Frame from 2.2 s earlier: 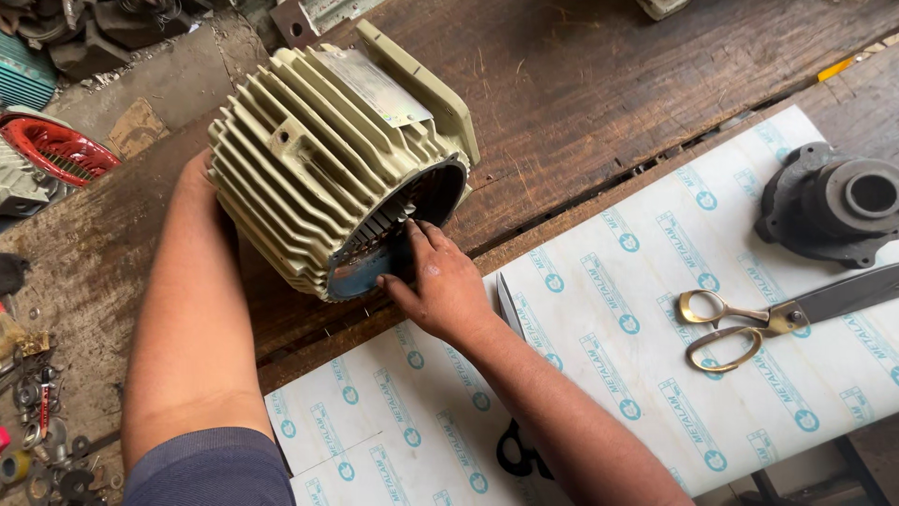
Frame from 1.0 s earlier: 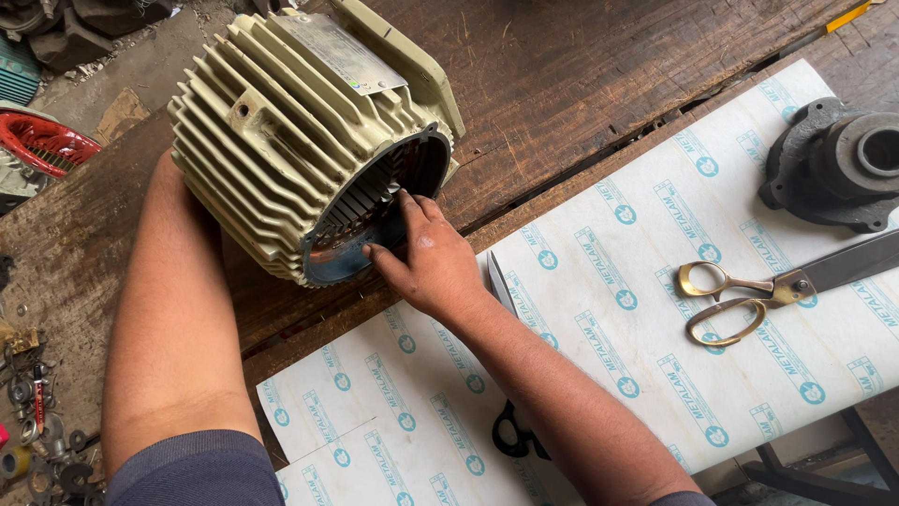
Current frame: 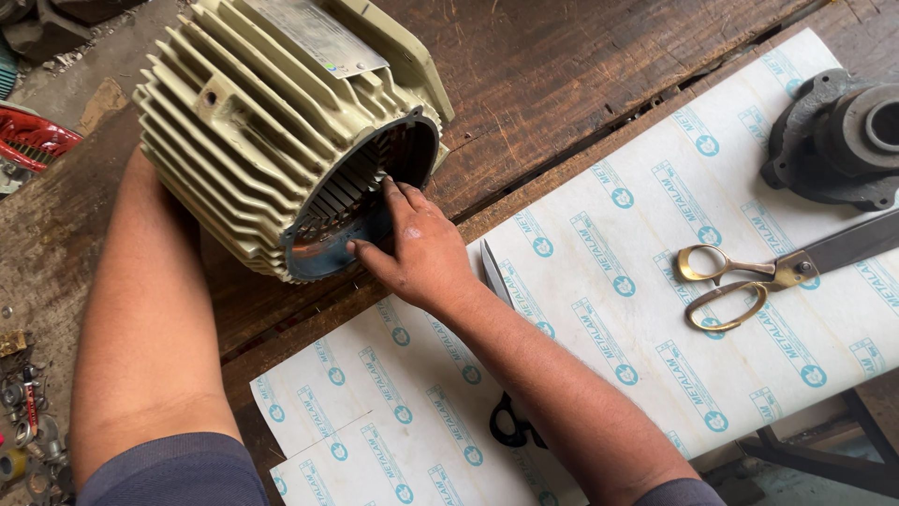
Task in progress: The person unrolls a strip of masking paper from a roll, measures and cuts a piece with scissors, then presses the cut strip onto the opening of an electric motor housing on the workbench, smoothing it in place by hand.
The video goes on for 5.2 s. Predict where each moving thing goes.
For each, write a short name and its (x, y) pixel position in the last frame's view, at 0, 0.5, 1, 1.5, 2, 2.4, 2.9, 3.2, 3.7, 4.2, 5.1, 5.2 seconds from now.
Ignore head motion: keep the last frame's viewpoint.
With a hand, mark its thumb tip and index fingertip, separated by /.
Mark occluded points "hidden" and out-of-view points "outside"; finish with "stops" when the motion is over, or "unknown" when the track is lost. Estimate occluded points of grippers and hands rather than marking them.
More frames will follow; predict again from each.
left hand: (242, 56)/(252, 80) (246, 55)/(251, 78) (117, 212)/(146, 226) (389, 209)/(374, 180) (395, 215)/(379, 180) (394, 215)/(383, 179) (397, 213)/(384, 177) (398, 211)/(385, 176) (398, 231)/(382, 199) (446, 328)/(429, 313) (296, 269)/(287, 263) (277, 263)/(270, 252)
right hand: (355, 247)/(395, 176) (359, 237)/(400, 172) (370, 234)/(399, 171) (412, 208)/(394, 167) (411, 210)/(392, 168) (411, 211)/(393, 167) (412, 208)/(392, 165) (410, 207)/(393, 165) (397, 209)/(398, 169) (396, 206)/(404, 194) (388, 197)/(387, 179) (390, 194)/(388, 178)

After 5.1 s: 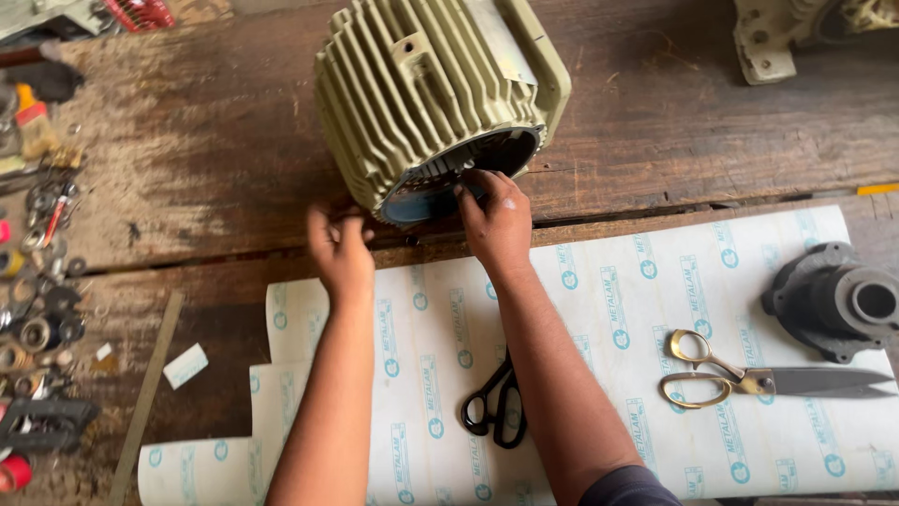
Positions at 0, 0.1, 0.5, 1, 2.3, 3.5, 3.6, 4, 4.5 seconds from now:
left hand: (349, 212)/(342, 203) (337, 199)/(333, 188) (368, 219)/(371, 215) (464, 219)/(456, 177) (474, 222)/(463, 174) (472, 245)/(453, 197) (470, 253)/(453, 208) (468, 255)/(454, 216) (467, 258)/(456, 216)
right hand: (460, 188)/(464, 174) (463, 186)/(466, 174) (463, 189)/(464, 174) (477, 196)/(469, 172) (469, 210)/(472, 173) (462, 230)/(463, 176) (458, 234)/(460, 173) stops

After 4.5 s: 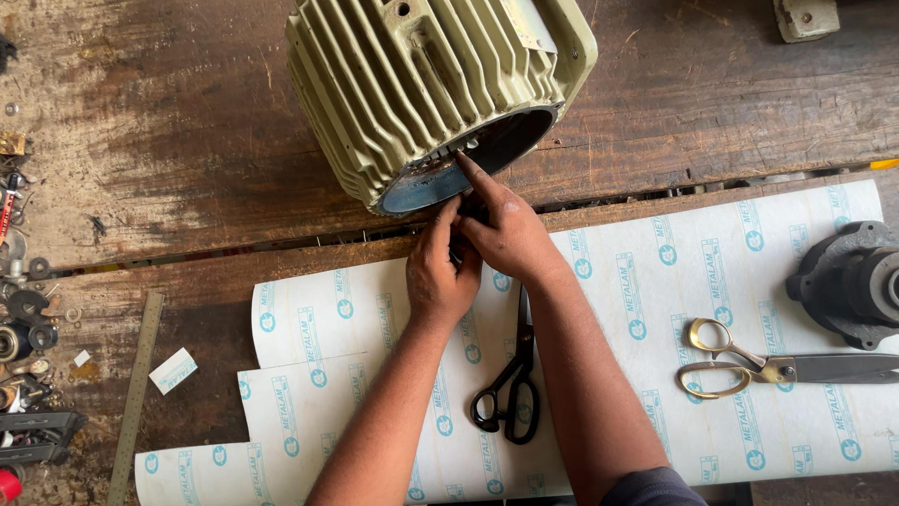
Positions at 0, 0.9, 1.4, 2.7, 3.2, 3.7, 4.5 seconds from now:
olive-green finned motor housing: (438, 91) (438, 91) (435, 66) (402, 49) (397, 56) (388, 47) (414, 77)
narrow folded white paper strip: (458, 148) hidden hidden hidden (451, 117) (445, 121) (450, 136)
left hand: (469, 240)/(456, 196) (403, 203)/(384, 169) (410, 27)/outside (602, 190)/(507, 114) (449, 121)/(461, 111) (454, 106)/(465, 112) (450, 143)/(466, 147)
right hand: (461, 222)/(464, 151) (440, 178)/(460, 151) (416, 137)/(514, 71) outside (487, 34)/outside (488, 46)/outside (494, 26)/outside

